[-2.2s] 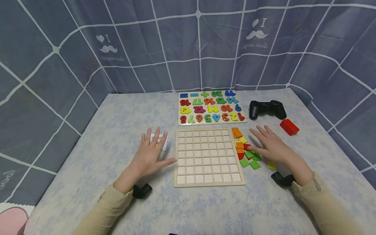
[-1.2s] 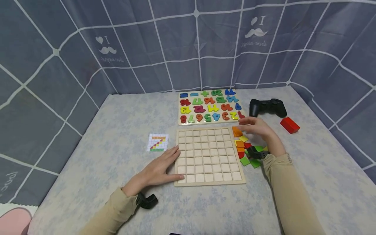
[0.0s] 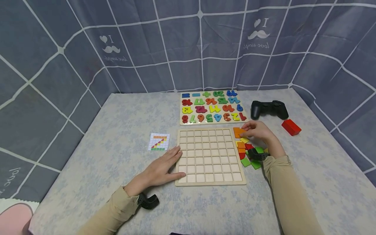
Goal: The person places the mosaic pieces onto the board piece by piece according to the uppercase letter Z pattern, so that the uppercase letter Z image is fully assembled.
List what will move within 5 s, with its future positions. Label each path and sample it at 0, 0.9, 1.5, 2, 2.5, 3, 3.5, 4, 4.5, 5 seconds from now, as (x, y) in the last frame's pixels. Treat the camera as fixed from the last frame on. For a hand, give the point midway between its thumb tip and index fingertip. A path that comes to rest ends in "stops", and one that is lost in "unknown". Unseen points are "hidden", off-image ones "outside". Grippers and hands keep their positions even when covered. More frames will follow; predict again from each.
orange square tile: (241, 131) (191, 138) stops
orange square tile: hidden (237, 130) (237, 130) (237, 130) (237, 130) (237, 130) (238, 131) (238, 130) (226, 126) (198, 138)
right hand: (239, 131) (189, 135) (206, 125) (226, 122) (232, 124) (234, 126) (234, 129) (235, 130) (225, 124) (196, 135)

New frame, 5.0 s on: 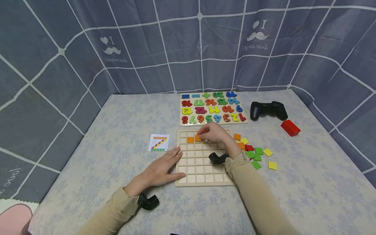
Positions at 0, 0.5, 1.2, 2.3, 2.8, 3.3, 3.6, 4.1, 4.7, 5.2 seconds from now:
orange square tile: (237, 136) (237, 136) (237, 136) (237, 136) (237, 136) (233, 131) (212, 134) (205, 139) stops
right hand: (196, 135) (199, 135) (222, 129) (233, 131) (233, 134) (229, 130) (211, 131) (206, 136) (224, 132) (231, 135)

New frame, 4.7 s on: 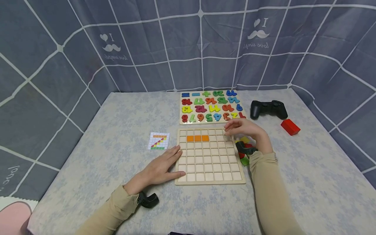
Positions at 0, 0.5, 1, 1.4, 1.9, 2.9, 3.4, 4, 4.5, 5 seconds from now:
orange square tile: (240, 145) (240, 145) (240, 145) (241, 145) (240, 144) (212, 138) stops
right hand: (224, 131) (231, 134) (234, 138) (235, 141) (236, 142) (210, 136) (224, 128) (236, 135) (238, 142) (238, 143)

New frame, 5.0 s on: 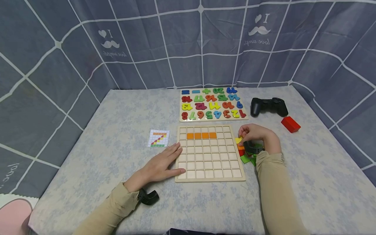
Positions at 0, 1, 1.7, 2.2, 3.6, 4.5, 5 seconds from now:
orange square tile: (241, 148) (240, 142) (241, 141) (229, 132) (220, 135) stops
yellow square tile: (239, 140) (236, 132) stops
right hand: (238, 141) (236, 136) (238, 141) (227, 131) (228, 126) (234, 128) (235, 131)

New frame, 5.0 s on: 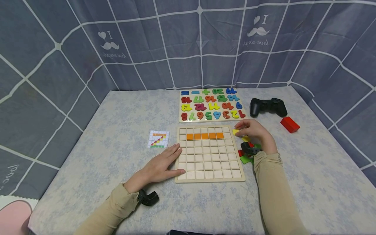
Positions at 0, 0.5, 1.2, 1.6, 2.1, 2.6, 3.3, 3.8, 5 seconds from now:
yellow square tile: (236, 132) (232, 134) (221, 142) stops
yellow square tile: (246, 139) (246, 139) (246, 139) (246, 139) (246, 139) (246, 139) (248, 138) (230, 136) (215, 149)
right hand: (234, 131) (230, 132) (221, 139) (231, 136) (238, 136) (241, 136) (246, 137) (230, 135) (226, 126)

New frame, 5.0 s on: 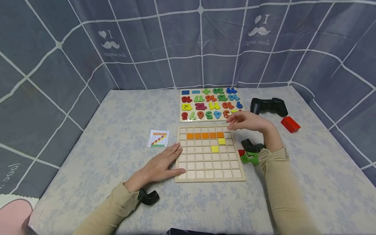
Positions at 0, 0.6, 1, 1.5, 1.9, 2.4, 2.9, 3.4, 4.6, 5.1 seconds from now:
yellow square tile: (268, 149) (268, 149) (268, 149) (268, 149) (267, 149) (270, 147) (230, 147) (207, 157) stops
right hand: (226, 126) (254, 120) (264, 132) (266, 143) (265, 147) (266, 150) (230, 146) (206, 156) (251, 145) (260, 151)

